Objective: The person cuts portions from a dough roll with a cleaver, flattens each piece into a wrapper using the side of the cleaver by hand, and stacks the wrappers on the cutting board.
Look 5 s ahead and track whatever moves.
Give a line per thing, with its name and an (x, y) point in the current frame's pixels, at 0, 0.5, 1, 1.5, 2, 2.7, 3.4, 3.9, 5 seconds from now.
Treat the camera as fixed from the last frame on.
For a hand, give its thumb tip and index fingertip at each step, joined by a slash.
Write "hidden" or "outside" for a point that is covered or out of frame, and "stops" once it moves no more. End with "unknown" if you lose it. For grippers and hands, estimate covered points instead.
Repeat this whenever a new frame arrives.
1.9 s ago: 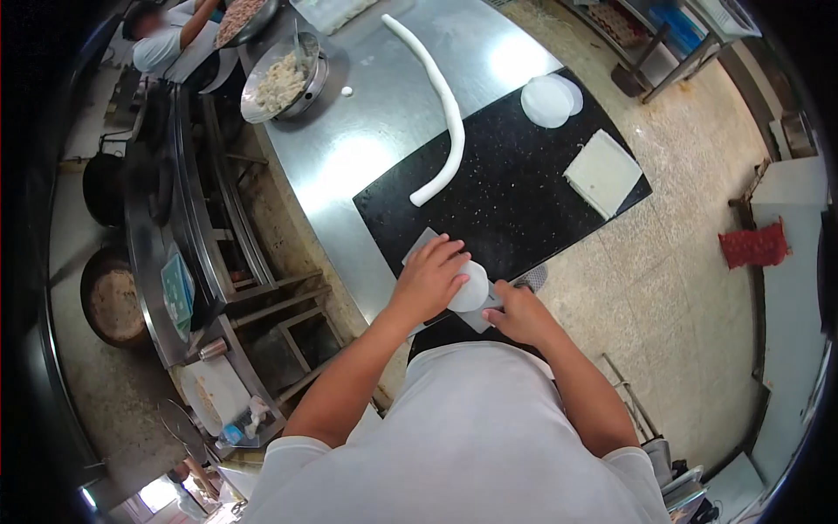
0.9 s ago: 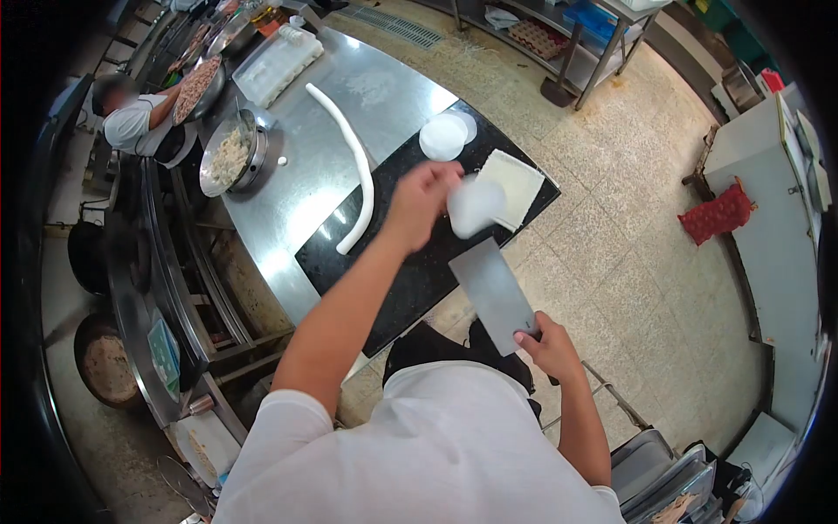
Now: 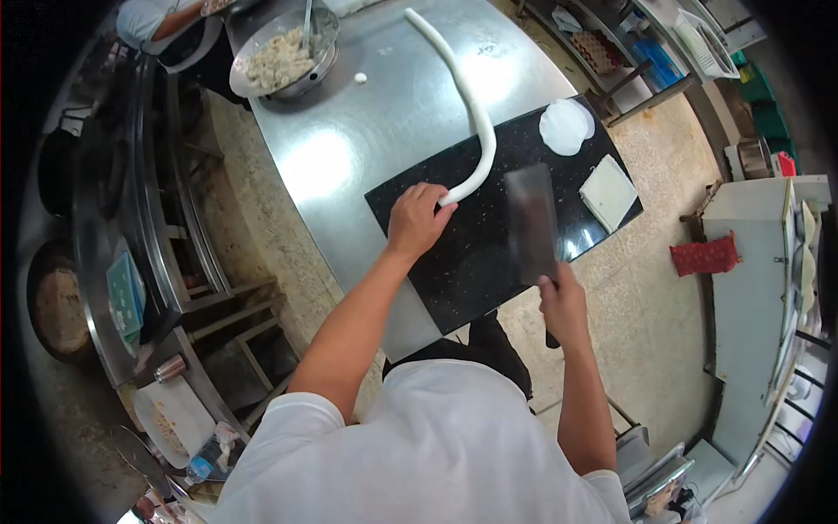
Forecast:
steel cleaver with black handle: (532, 223) (456, 234) (653, 272) (481, 329) (491, 331) (500, 294) (518, 265) (523, 265) (538, 266)
left hand: (453, 202)/(441, 189) (411, 195)/(406, 191) (516, 295)/(530, 259) (513, 311)/(536, 277) (497, 334)/(523, 309) (523, 302)/(543, 276) (544, 263)/(562, 233) (546, 266)/(564, 235) (559, 264)/(582, 227)
right hand: (541, 275)/(546, 266) (491, 286)/(492, 279) (636, 301)/(625, 300) (500, 342)/(504, 334) (488, 352)/(503, 322) (500, 329)/(529, 310) (513, 299)/(542, 283) (520, 302)/(544, 285) (528, 297)/(556, 289)

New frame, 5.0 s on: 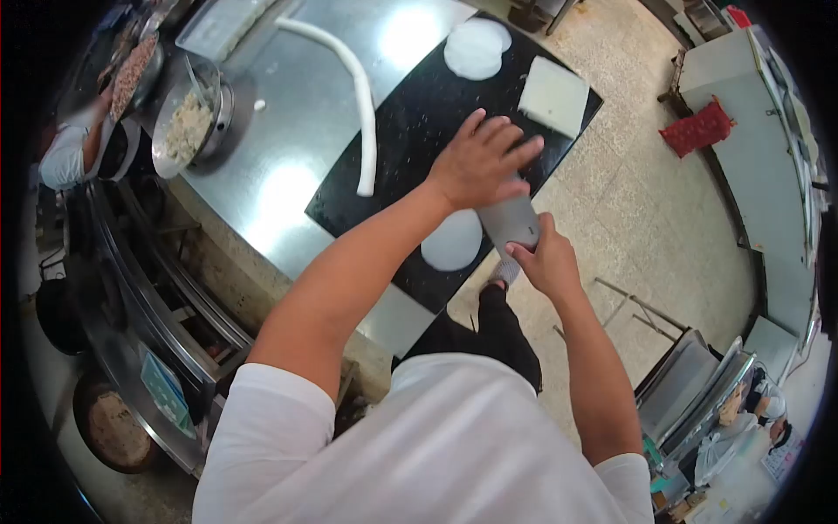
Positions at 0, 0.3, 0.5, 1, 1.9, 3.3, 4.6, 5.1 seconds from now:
steel cleaver with black handle: (504, 207) (497, 312) (513, 222) (495, 255) (470, 166) (473, 295) (484, 218) (489, 220)
round white dough wrapper: (452, 240) (448, 213) (458, 225) (497, 186) (472, 58) stops
left hand: (524, 197)/(534, 147) (479, 238)/(465, 227) (469, 227)/(461, 211) (482, 164)/(466, 137) (369, 179)/(349, 176) (492, 275)/(505, 233) (510, 215)/(523, 177) (520, 210)/(526, 173)
right hand: (509, 244)/(538, 223) (517, 349)/(537, 331) (528, 273)/(545, 262) (532, 275)/(539, 255) (503, 212)/(505, 204) (496, 302)/(498, 291) (497, 259)/(523, 229) (505, 256)/(530, 227)

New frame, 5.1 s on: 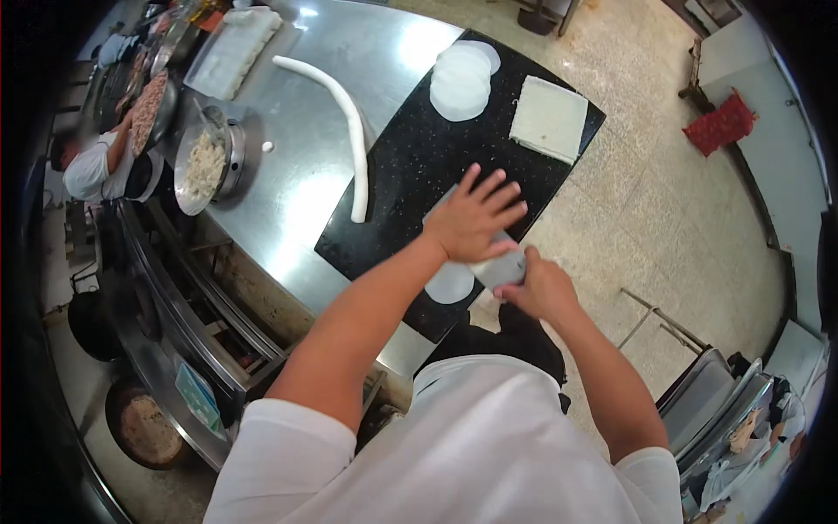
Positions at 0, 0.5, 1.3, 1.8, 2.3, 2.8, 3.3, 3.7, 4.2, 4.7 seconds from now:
steel cleaver with black handle: (484, 254) (503, 258) (505, 249) (490, 225) (514, 272) (557, 139) (353, 234) (479, 284) (553, 142) (468, 287)
long white dough roll: (355, 123) (355, 123) (355, 123) (355, 123) (355, 123) (351, 112) (331, 115) (339, 119) stops
round white dough wrapper: (448, 280) (448, 280) (448, 280) (448, 269) (468, 154) (446, 102) stops
left hand: (514, 244)/(520, 204) (532, 251)/(541, 212) (512, 219)/(503, 169) (453, 261)/(446, 242) (437, 134)/(429, 121) (370, 209)/(349, 207) (353, 225)/(342, 221) (414, 291)/(400, 286) (499, 256)/(498, 213) (494, 272)/(509, 231)
right hand: (501, 288)/(528, 258) (518, 285)/(542, 260) (510, 300)/(539, 273) (512, 282)/(529, 266) (556, 299)/(563, 281) (562, 176)/(558, 184) (400, 257)/(403, 248) (513, 324)/(522, 321) (565, 175)/(558, 189) (488, 291)/(502, 286)

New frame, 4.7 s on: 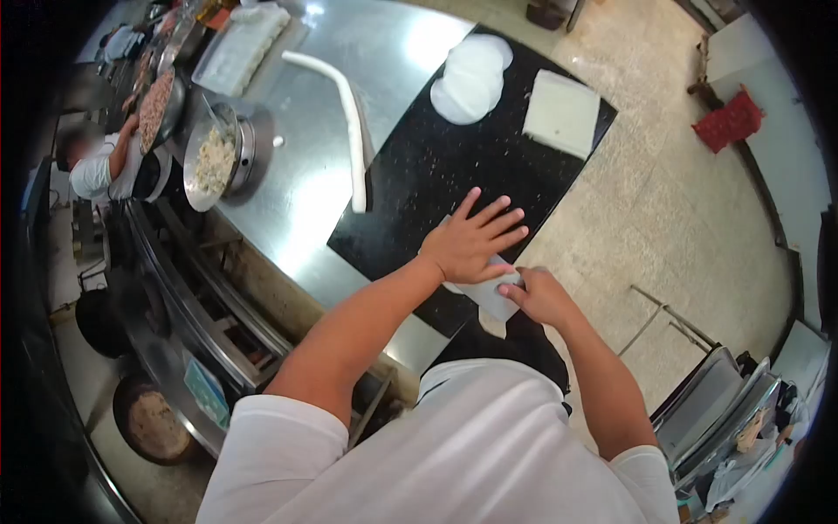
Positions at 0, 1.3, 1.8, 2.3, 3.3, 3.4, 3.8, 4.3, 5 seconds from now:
steel cleaver with black handle: (482, 282) (489, 290) (494, 270) (502, 259) (527, 276) (510, 228) (489, 289) (600, 126) (415, 280)
long white dough roll: (351, 114) (351, 114) (351, 114) (351, 114) (351, 114) (351, 114) (351, 114) (351, 114) (358, 186)
round white dough wrapper: (454, 283) (454, 283) (454, 283) (454, 283) (466, 258) (466, 258) (487, 230) (455, 108) (455, 108)
left hand: (508, 267)/(523, 226) (510, 284)/(527, 243) (520, 260)/(533, 219) (529, 250)/(546, 205) (474, 251)/(468, 236) (473, 253)/(468, 235) (463, 206)/(459, 186) (372, 186)/(335, 182) (388, 283)/(372, 273)
right hand: (502, 286)/(515, 282) (506, 321)/(526, 293) (507, 300)/(529, 277) (513, 291)/(538, 266) (542, 326)/(557, 316) (530, 276)/(546, 264) (528, 310)/(532, 284) (600, 172)/(595, 178) (462, 319)/(462, 312)

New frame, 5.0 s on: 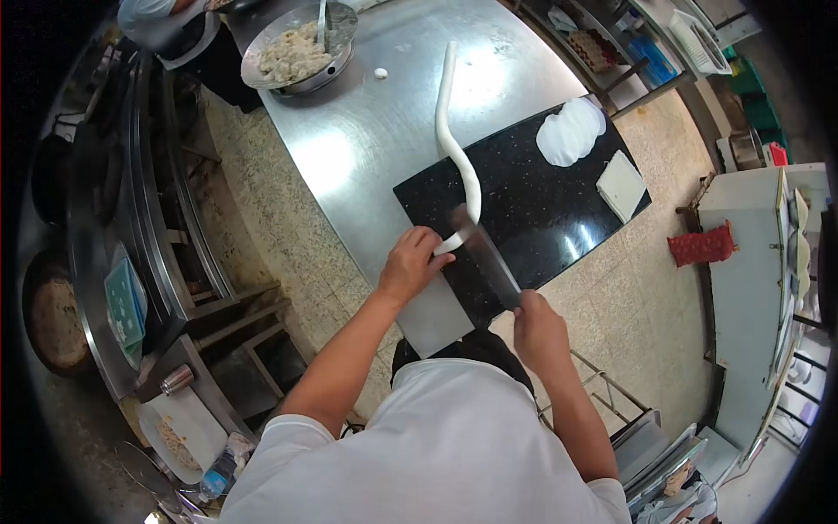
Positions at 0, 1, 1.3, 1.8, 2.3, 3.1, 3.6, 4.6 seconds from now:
steel cleaver with black handle: (487, 257) (654, 228) (590, 232) (538, 267) (535, 260) (528, 309) (528, 319) (522, 305)
left hand: (449, 252)/(439, 236) (544, 276)/(554, 245) (557, 274)/(566, 232) (558, 251)/(572, 216) (557, 257)/(575, 229) (552, 304)/(570, 280) (550, 314)/(567, 289) (543, 303)/(567, 272)
right hand: (520, 306)/(523, 299) (643, 256)/(634, 254) (593, 264)/(588, 270) (546, 281)/(554, 283) (535, 291)/(555, 278) (523, 338)/(547, 321) (525, 340)/(540, 322) (526, 330)/(541, 313)

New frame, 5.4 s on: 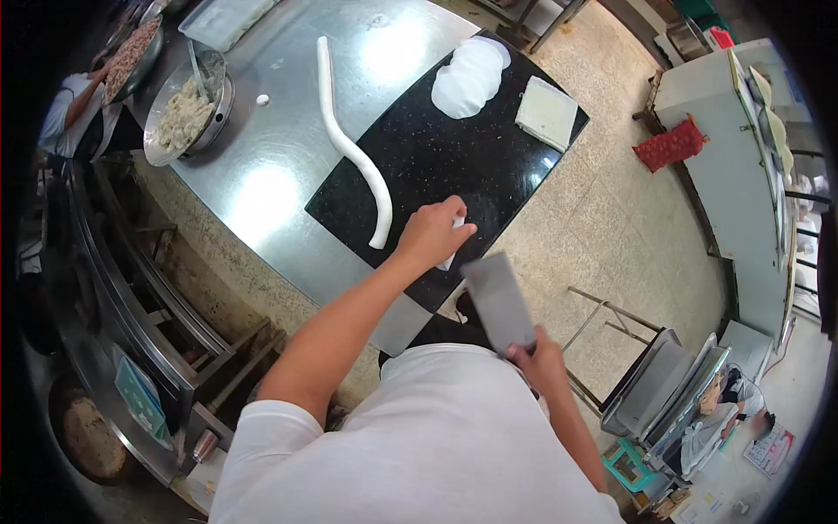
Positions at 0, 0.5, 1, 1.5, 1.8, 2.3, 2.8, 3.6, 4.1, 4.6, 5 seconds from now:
steel cleaver with black handle: (498, 304) (459, 259) (557, 172) (507, 193) (378, 243) (517, 268) (544, 158) (475, 282) (480, 293) (477, 284) (490, 226)
round white dough wrapper: (452, 241) (458, 236) (444, 104) stops
left hand: (476, 232)/(459, 220) (466, 229)/(461, 205) (422, 120)/(393, 101) (381, 239)/(365, 232) (368, 244)/(358, 235) (451, 271)/(444, 249) (500, 229)/(497, 186) (487, 297)/(511, 262) (496, 288)/(514, 254) (497, 277)/(514, 245) (511, 223)/(526, 190)
right hand: (513, 343)/(528, 332) (490, 283)/(496, 264) (581, 218)/(578, 218) (520, 238)/(520, 241) (438, 273)/(437, 268) (542, 310)/(546, 306) (553, 188)/(550, 199) (482, 313)/(501, 283) (484, 319)/(501, 291) (483, 312)/(503, 285) (494, 259)/(518, 237)

